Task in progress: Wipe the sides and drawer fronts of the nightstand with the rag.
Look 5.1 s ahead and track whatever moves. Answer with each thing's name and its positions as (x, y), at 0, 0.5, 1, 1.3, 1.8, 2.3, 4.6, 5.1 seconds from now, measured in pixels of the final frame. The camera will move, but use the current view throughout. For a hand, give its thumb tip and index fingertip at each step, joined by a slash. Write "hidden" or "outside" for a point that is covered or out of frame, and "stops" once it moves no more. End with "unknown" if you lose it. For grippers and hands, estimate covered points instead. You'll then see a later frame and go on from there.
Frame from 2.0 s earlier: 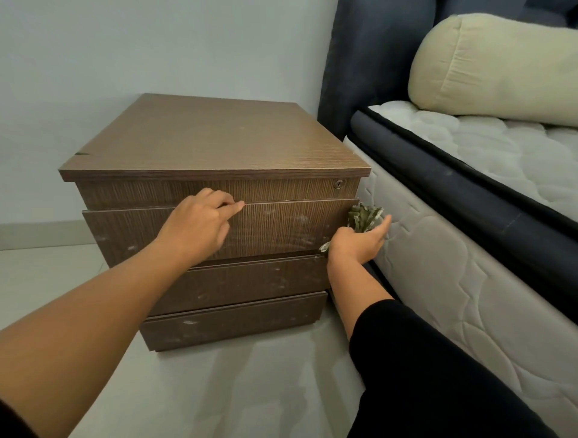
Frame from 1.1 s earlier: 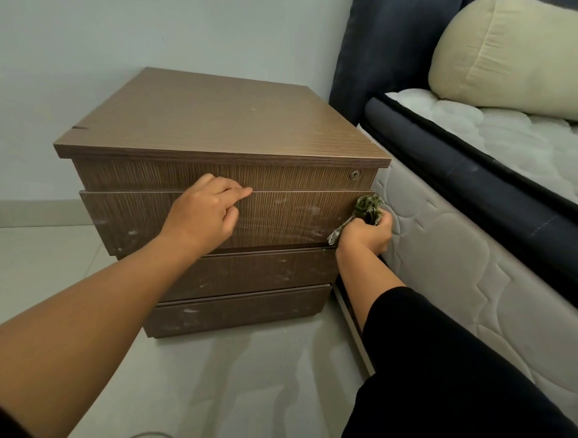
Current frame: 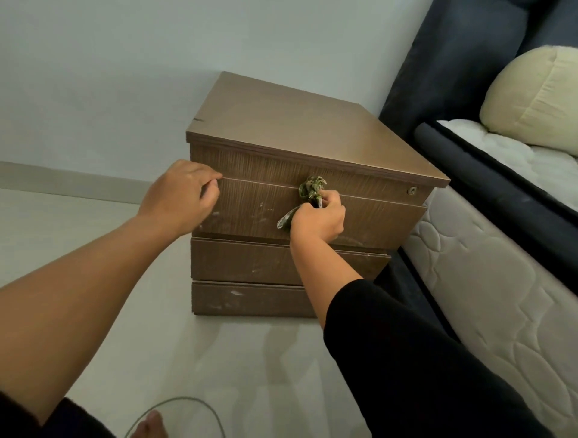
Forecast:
green plaid rag: (311, 191) (208, 177) (176, 190) (175, 227) (204, 201) (228, 208) (385, 266) (377, 283)
left hand: (213, 179)/(216, 173) (158, 166)/(177, 169) (134, 190)/(176, 201) (105, 199)/(145, 206) (143, 188)/(182, 198) (182, 202)/(190, 204) (345, 279)/(338, 245) (335, 277)/(326, 244)
right hand: (314, 212)/(314, 193) (215, 199)/(214, 177) (192, 199)/(180, 179) (185, 235)/(177, 233) (178, 226)/(184, 232) (207, 238)/(214, 242) (400, 264)/(384, 257) (393, 281)/(380, 250)

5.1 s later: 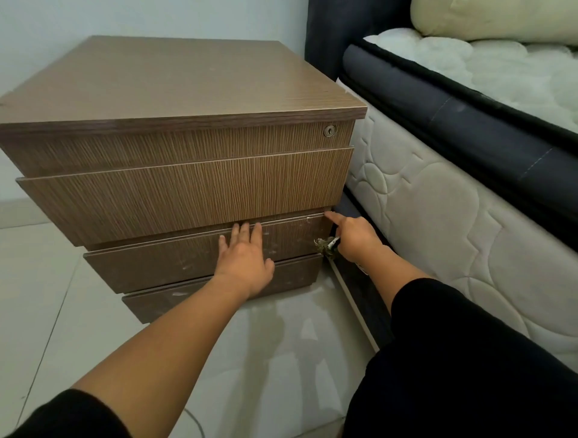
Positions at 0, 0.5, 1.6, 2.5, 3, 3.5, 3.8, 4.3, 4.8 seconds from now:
green plaid rag: (326, 246) (335, 260) (298, 226) (104, 260) (82, 296) (125, 263) (158, 240) (117, 243) (127, 238)
brown wood-grain drawer: (210, 254) (209, 270) (217, 274) (199, 277) (203, 270) (214, 265) (222, 248) stops
left hand: (270, 254)/(256, 218) (272, 259)/(253, 224) (119, 248)/(97, 267) (8, 259)/(65, 266) outside/(69, 279) (15, 271)/(93, 275) (29, 263)/(91, 264) (41, 259)/(96, 259) (60, 258)/(92, 266)
right hand: (342, 239)/(324, 208) (348, 251)/(333, 219) (304, 238)/(310, 223) (118, 272)/(123, 252) (105, 293)/(84, 286) (99, 301)/(120, 304) (139, 275)/(151, 275) (87, 274)/(104, 276) (97, 267)/(111, 271)

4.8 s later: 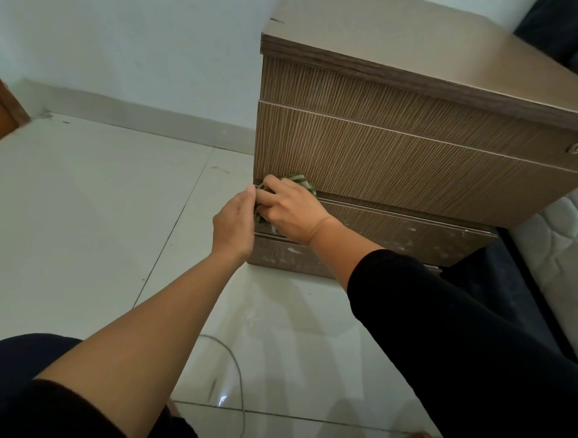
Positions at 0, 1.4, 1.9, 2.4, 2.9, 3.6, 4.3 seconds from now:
green plaid rag: (297, 186) (393, 217) (448, 229) (478, 248) (479, 271) (462, 250) (473, 256)
left hand: (247, 184)/(262, 200) (332, 226)/(323, 196) (351, 233)/(350, 200) (388, 240)/(390, 205) (404, 242)/(406, 208) (398, 242)/(406, 209) (395, 241)/(404, 207)
right hand: (268, 203)/(270, 210) (376, 233)/(374, 234) (424, 246)/(418, 241) (459, 246)/(450, 251) (483, 280)/(489, 271) (463, 261)/(464, 249) (464, 265)/(473, 257)

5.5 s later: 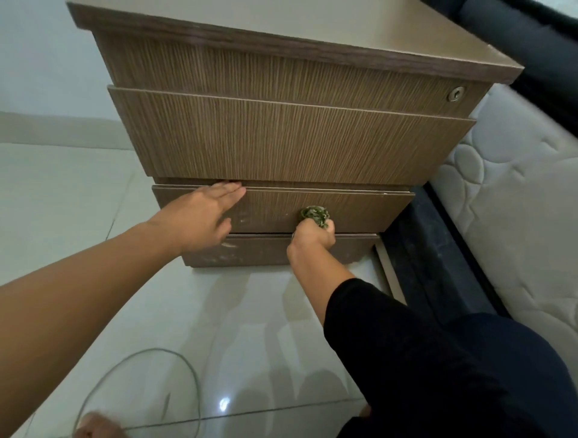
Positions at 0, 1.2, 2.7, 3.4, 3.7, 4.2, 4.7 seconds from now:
green plaid rag: (314, 216) hidden (187, 238) (192, 253) (243, 255) (335, 249) (376, 247)
brown wood-grain drawer: (275, 250) (275, 250) (289, 257) (291, 259) (303, 261) (283, 260) (282, 258)
left hand: (233, 215)/(246, 180) (130, 191)/(157, 175) (154, 265)/(163, 241) (174, 267)/(179, 258) (208, 268)/(215, 245) (277, 269)/(279, 243) (285, 269)/(278, 256)
right hand: (304, 226)/(320, 214) (144, 220)/(155, 215) (197, 248)/(198, 220) (207, 256)/(194, 235) (258, 259)/(243, 235) (347, 253)/(338, 234) (378, 262)/(387, 249)

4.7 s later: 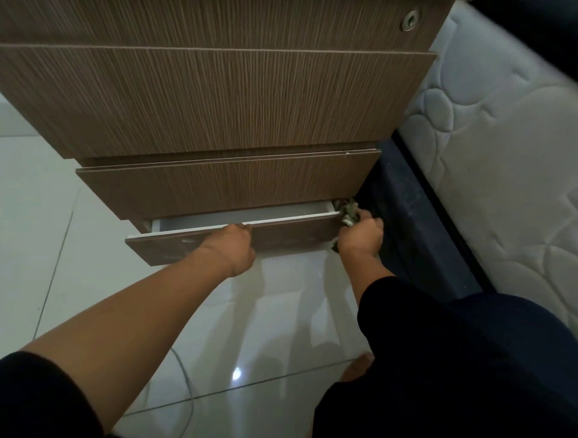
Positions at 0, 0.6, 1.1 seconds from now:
green plaid rag: (349, 213) (328, 236) (362, 217)
brown wood-grain drawer: (256, 234) (251, 227) (258, 222)
left hand: (251, 246)/(244, 232) (266, 250)/(252, 225) (260, 244)/(252, 217)
right hand: (351, 229)/(360, 214) (339, 229)/(339, 214) (353, 220)/(364, 223)

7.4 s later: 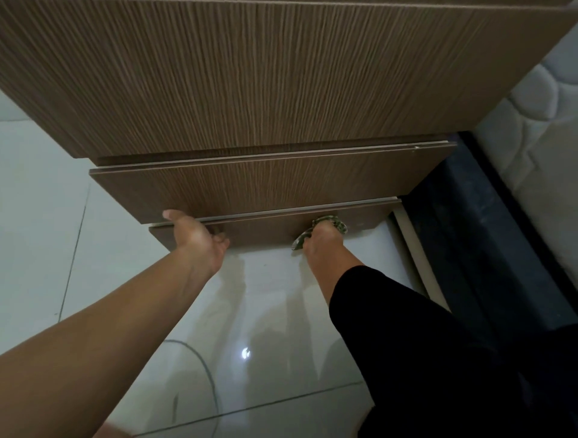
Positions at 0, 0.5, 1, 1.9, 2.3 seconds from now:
green plaid rag: hidden (383, 219) (404, 222) (342, 202) hidden
left hand: (173, 206)/(194, 215) (187, 206)/(202, 217) (265, 220)/(264, 226) (332, 185)/(325, 171) unknown

